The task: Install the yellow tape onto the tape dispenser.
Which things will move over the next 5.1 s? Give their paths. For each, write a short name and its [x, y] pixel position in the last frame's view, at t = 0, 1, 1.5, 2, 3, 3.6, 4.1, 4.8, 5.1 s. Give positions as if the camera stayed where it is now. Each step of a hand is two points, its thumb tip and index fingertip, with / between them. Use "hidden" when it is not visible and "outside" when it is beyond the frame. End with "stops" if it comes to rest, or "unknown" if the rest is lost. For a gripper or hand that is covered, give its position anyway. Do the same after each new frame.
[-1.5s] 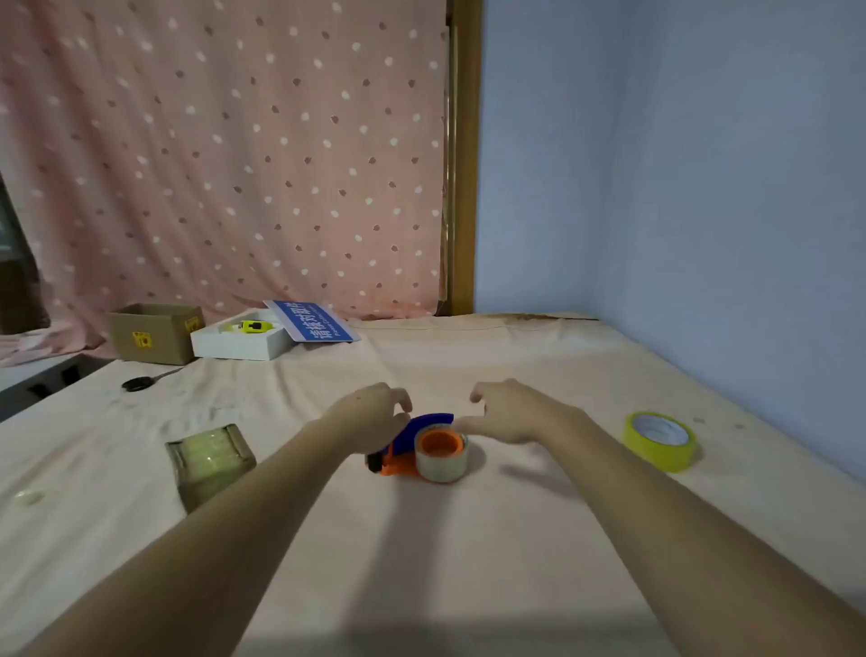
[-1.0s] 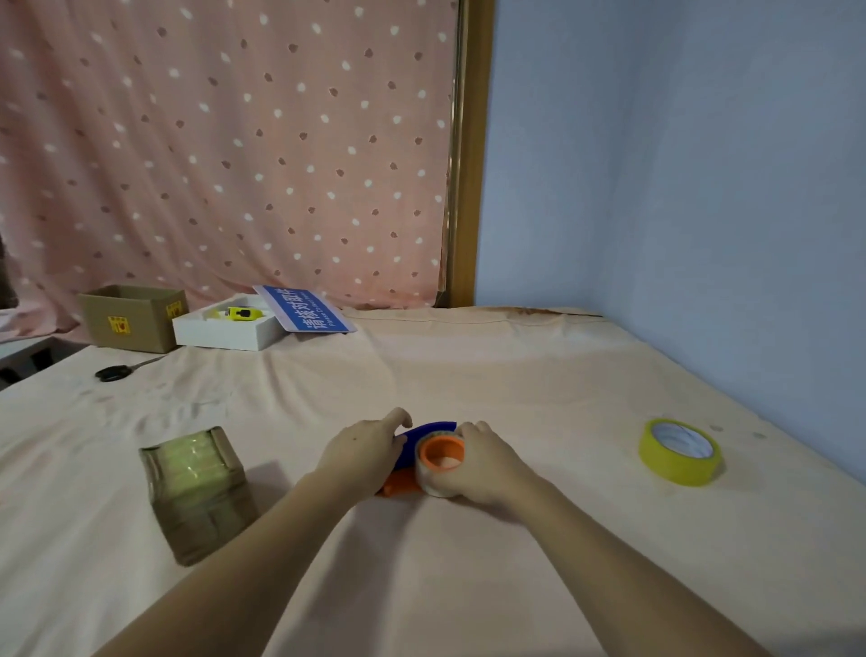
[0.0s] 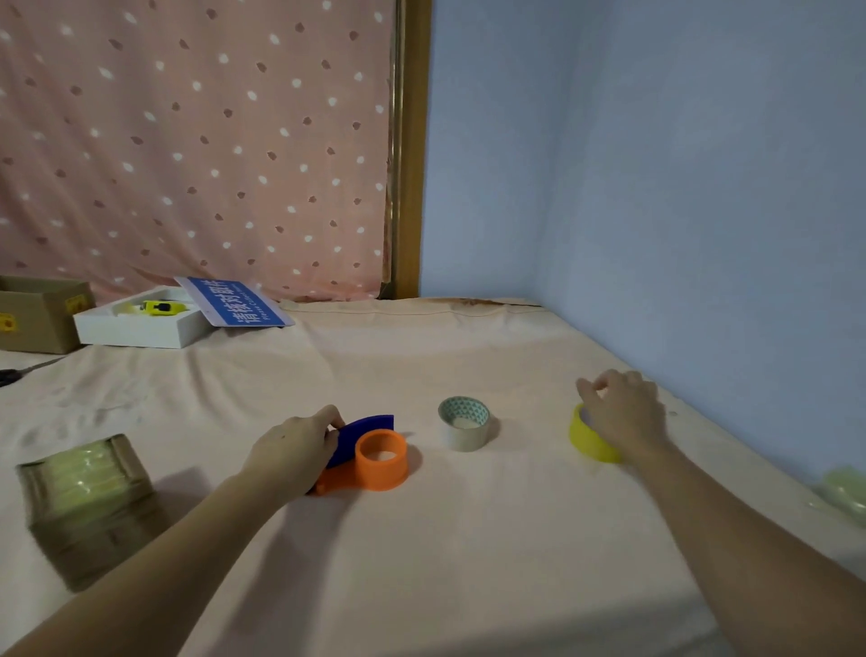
blue and orange tape dispenser: [356, 451] [373, 452] [379, 450] [367, 450] [369, 445] [370, 451] [360, 454] [356, 458] [353, 463]
yellow tape roll: [595, 435] [591, 431] [442, 415] [405, 455] [400, 452] [404, 462] [401, 464] [403, 471] [400, 477]
left hand: [328, 423]/[336, 425] [344, 423]/[345, 429] [352, 431]/[359, 432] [352, 442]/[359, 445] [367, 480]/[358, 485] [350, 481]/[348, 487] [343, 487]/[331, 482] [331, 484]/[320, 471] [331, 490]/[320, 480]
right hand: [580, 384]/[596, 390] [583, 443]/[592, 440] [442, 437]/[454, 428] [397, 485]/[418, 445] [387, 482]/[407, 465] [402, 486]/[393, 450] [378, 475]/[376, 481] [365, 474]/[370, 474] [356, 482]/[365, 480]

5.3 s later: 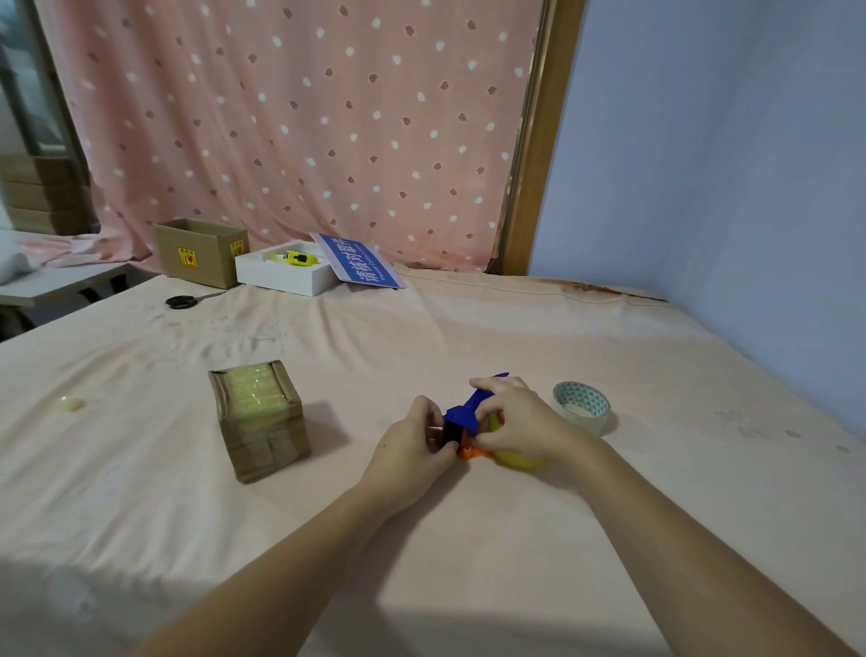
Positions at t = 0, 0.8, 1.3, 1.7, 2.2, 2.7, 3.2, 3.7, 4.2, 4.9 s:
blue and orange tape dispenser: [470, 419] [471, 420] [471, 418] [476, 414] [479, 411] [481, 418] [482, 426] [496, 432] [511, 443] [503, 427]
yellow tape roll: [516, 446] [516, 446] [516, 445] [517, 437] [515, 432] [517, 438] [522, 447] [535, 458] [552, 468] [539, 452]
left hand: [453, 442]/[438, 430] [452, 445]/[440, 432] [460, 435]/[435, 429] [453, 434]/[438, 427] [442, 431]/[440, 420] [440, 429]/[444, 423] [429, 432]/[433, 437] [438, 431]/[431, 434] [437, 428]/[444, 426] [421, 431]/[429, 424]
right hand: [474, 442]/[472, 437] [472, 441]/[469, 438] [467, 443]/[467, 438] [505, 461]/[474, 417] [512, 467]/[498, 371] [503, 465]/[505, 389] [512, 474]/[506, 399] [514, 487]/[523, 399] [538, 498]/[531, 421] [523, 512]/[531, 401]

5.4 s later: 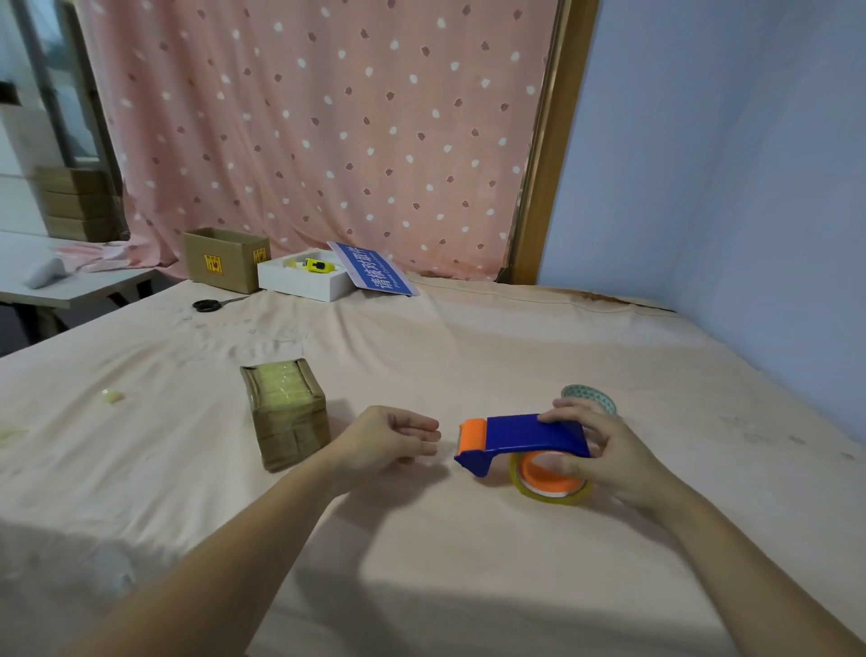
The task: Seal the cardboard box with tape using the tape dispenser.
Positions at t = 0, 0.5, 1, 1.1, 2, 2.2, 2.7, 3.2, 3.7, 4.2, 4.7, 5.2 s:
blue and orange tape dispenser: [521, 442] [484, 391] [340, 343] [337, 355] [317, 396] [314, 397] [306, 405] [317, 417] [317, 418] [333, 435] [361, 443] [342, 433]
yellow tape roll: [551, 473] [518, 428] [355, 386] [348, 400] [324, 447] [319, 448] [313, 461] [327, 466] [327, 464] [344, 489] [379, 493] [368, 469]
left hand: [425, 447]/[437, 433] [400, 373]/[401, 367] [286, 313]/[273, 303] [277, 316]/[264, 307] [273, 349]/[281, 348] [270, 353]/[280, 352] [276, 358]/[285, 358] [258, 381]/[283, 385] [306, 364]/[303, 382] [306, 367]/[297, 384] [312, 369]/[297, 391] [314, 371]/[295, 395]
right hand: [543, 466]/[538, 422] [510, 405]/[507, 370] [319, 353]/[338, 317] [308, 362]/[329, 335] [270, 408]/[301, 373] [266, 410]/[296, 376] [252, 422]/[291, 379] [284, 425]/[299, 399] [277, 423]/[299, 399] [288, 464]/[318, 419] [338, 454]/[345, 428] [329, 422]/[331, 421]

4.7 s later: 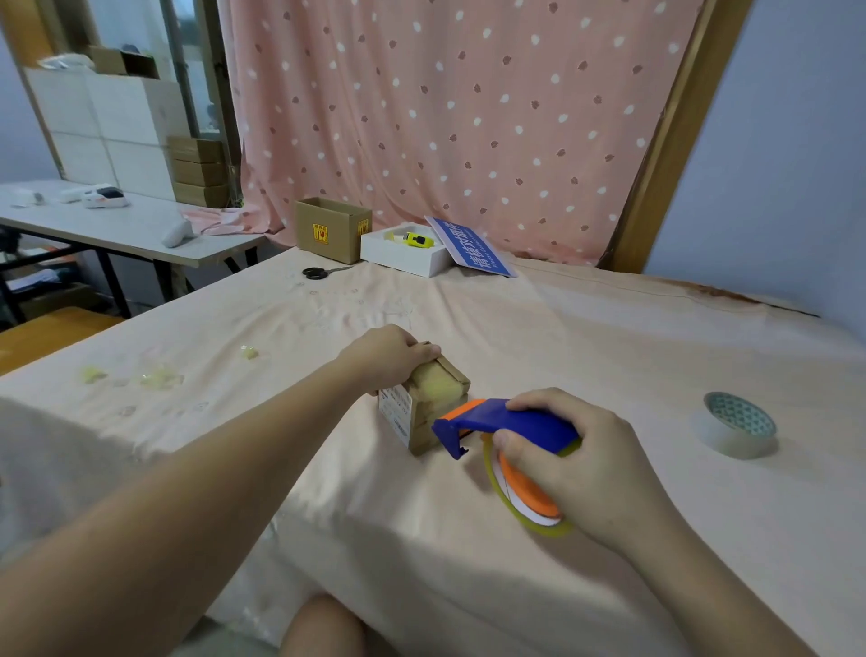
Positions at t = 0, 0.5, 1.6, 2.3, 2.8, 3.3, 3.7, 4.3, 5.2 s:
blue and orange tape dispenser: [503, 429] [478, 416] [527, 427] [621, 399] [635, 407] [640, 401] stops
yellow tape roll: [529, 486] [509, 458] [553, 468] [656, 434] [683, 442] stops
small taped cardboard box: [422, 401] [421, 402] [428, 399] [432, 397] [441, 398] [459, 399] [524, 416] [594, 438] [632, 439]
left hand: [438, 345]/[417, 366] [440, 348]/[415, 369] [439, 340]/[420, 359] [440, 341]/[423, 362] [442, 340]/[428, 366] [431, 345]/[430, 367] [482, 379]/[489, 386] [548, 383]/[504, 400] [587, 375]/[566, 407]
right hand: [501, 441]/[507, 415] [480, 405]/[482, 404] [539, 420]/[539, 406] [664, 383]/[651, 402] [601, 384]/[597, 368] [443, 435]/[489, 402] [528, 436]/[536, 428] [612, 466]/[623, 428] [627, 455]/[627, 430]

